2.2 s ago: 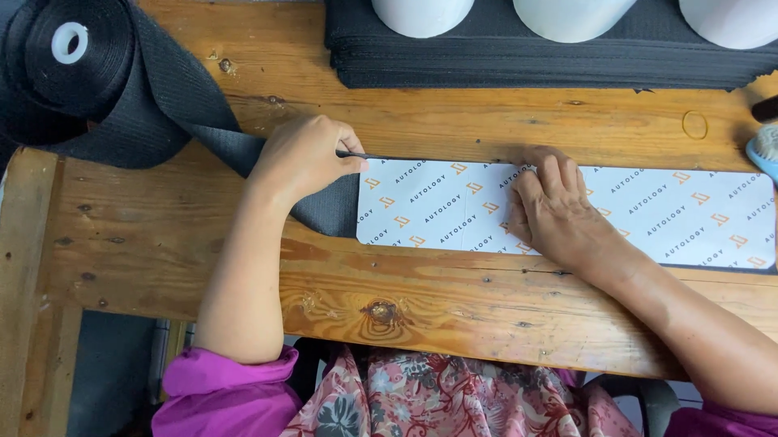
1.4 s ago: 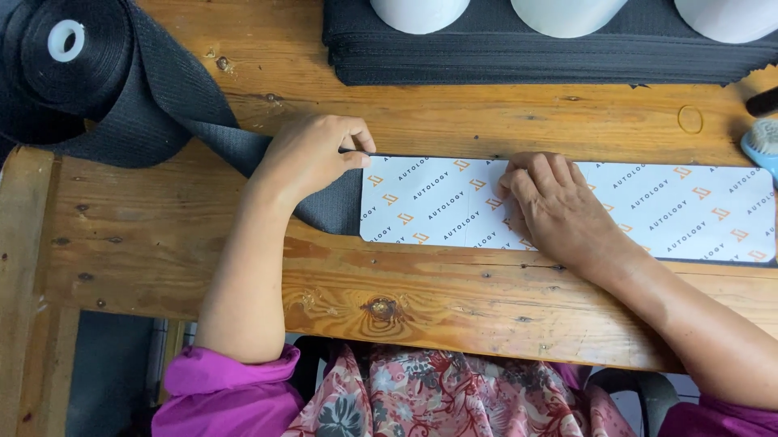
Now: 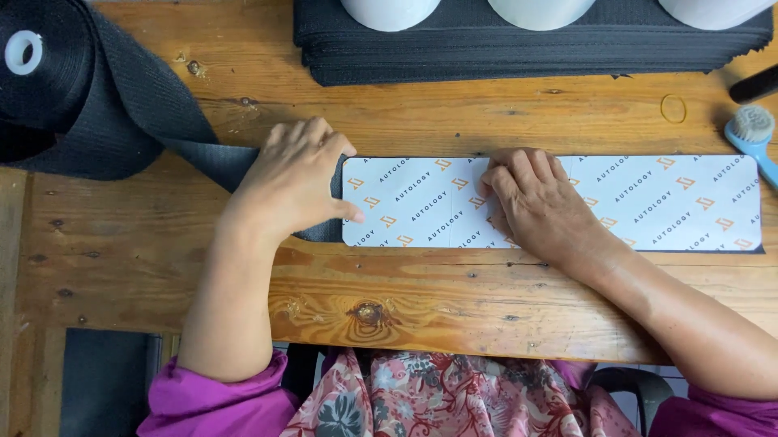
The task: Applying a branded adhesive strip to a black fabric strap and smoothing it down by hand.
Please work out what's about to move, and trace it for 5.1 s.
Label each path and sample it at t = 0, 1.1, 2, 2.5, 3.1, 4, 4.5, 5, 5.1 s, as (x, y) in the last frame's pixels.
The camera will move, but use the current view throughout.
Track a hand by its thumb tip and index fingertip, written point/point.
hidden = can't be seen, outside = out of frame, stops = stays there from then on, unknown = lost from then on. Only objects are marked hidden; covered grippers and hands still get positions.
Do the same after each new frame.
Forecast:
white Autology-branded adhesive strip: (583, 200) (589, 199) (587, 198) (588, 199) (592, 197) (604, 194) (592, 190) (600, 184) (603, 184)
roll of black fabric strap: (73, 87) (93, 90) (93, 94) (95, 94) (94, 90) (125, 108) (70, 84) (75, 87) (78, 87)
left hand: (356, 218)/(347, 157) (366, 248)/(363, 159) (354, 166)/(356, 157) (348, 157)/(349, 163) (347, 157)/(347, 158) (358, 167)/(369, 159) (359, 161)/(371, 151) (369, 157)/(380, 150) (371, 159)/(382, 151)
right hand: (504, 199)/(497, 188) (509, 197)/(501, 188) (508, 195)/(502, 184) (506, 194)/(501, 185) (508, 196)/(504, 187) (501, 194)/(502, 189) (508, 184)/(503, 180) (510, 179)/(503, 166) (497, 180)/(499, 161)

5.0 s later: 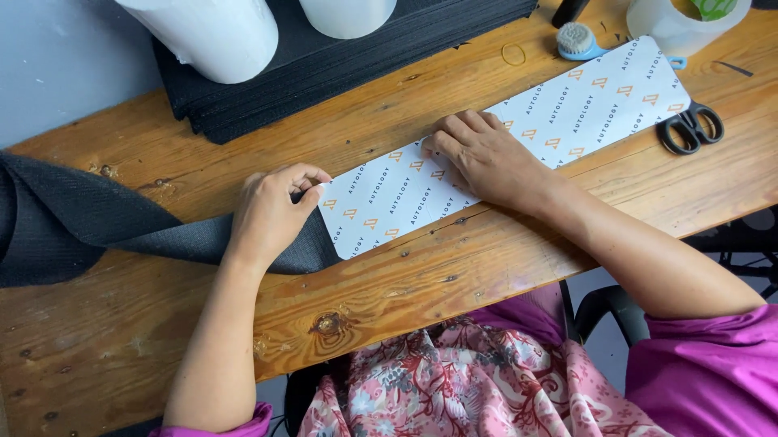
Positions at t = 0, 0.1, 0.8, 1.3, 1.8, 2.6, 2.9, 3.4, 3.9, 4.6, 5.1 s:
white Autology-branded adhesive strip: (525, 134) (528, 133) (500, 147) (495, 155) (495, 150) (497, 153) (498, 153) (504, 153) (504, 151) (503, 153) (505, 158)
roll of black fabric strap: (49, 221) (50, 220) outside outside outside outside outside outside outside outside outside
left hand: (318, 191)/(325, 181) (319, 191)/(327, 181) (321, 189)/(330, 180) (314, 189)/(319, 167) (42, 232)/outside (4, 270)/outside outside (302, 197)/(301, 170) (310, 201)/(314, 190) (327, 206)/(323, 224) (332, 208)/(324, 227)
right hand: (453, 162)/(441, 153) (442, 167)/(435, 150) (372, 224)/(357, 190) (365, 230)/(344, 198) (367, 228)/(337, 198) (370, 227)/(341, 197) (371, 225)/(340, 196) (370, 225)/(349, 194) (373, 227)/(351, 196) (384, 238)/(357, 209) (385, 239)/(358, 209)

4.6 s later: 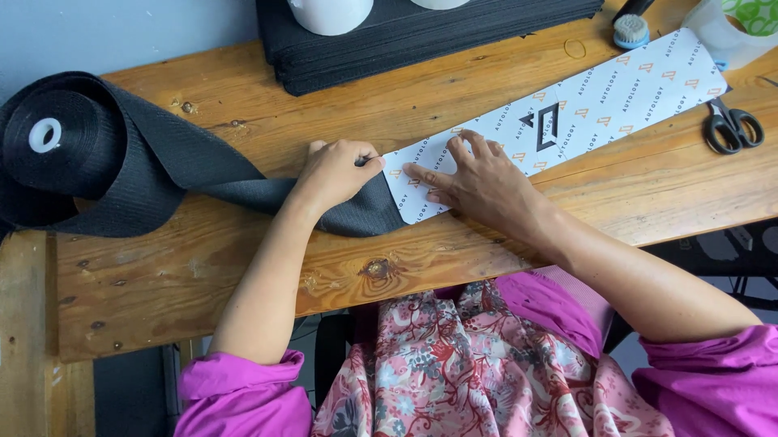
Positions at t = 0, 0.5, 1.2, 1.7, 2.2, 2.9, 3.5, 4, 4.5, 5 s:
roll of black fabric strap: (92, 155) (93, 161) (98, 153) (96, 160) (99, 159) (105, 156) stops
left hand: (382, 158)/(374, 176) (386, 161)/(375, 179) (382, 174)/(373, 182) (391, 178)/(382, 186) (392, 178)/(381, 186) (395, 178)/(383, 185) stops
right hand: (429, 197)/(407, 167) (430, 198)/(407, 168) (431, 203)/(404, 176) (441, 207)/(414, 178) (439, 203)/(418, 175) (410, 217)/(404, 180) (411, 224)/(400, 184) (411, 223)/(401, 184) stops

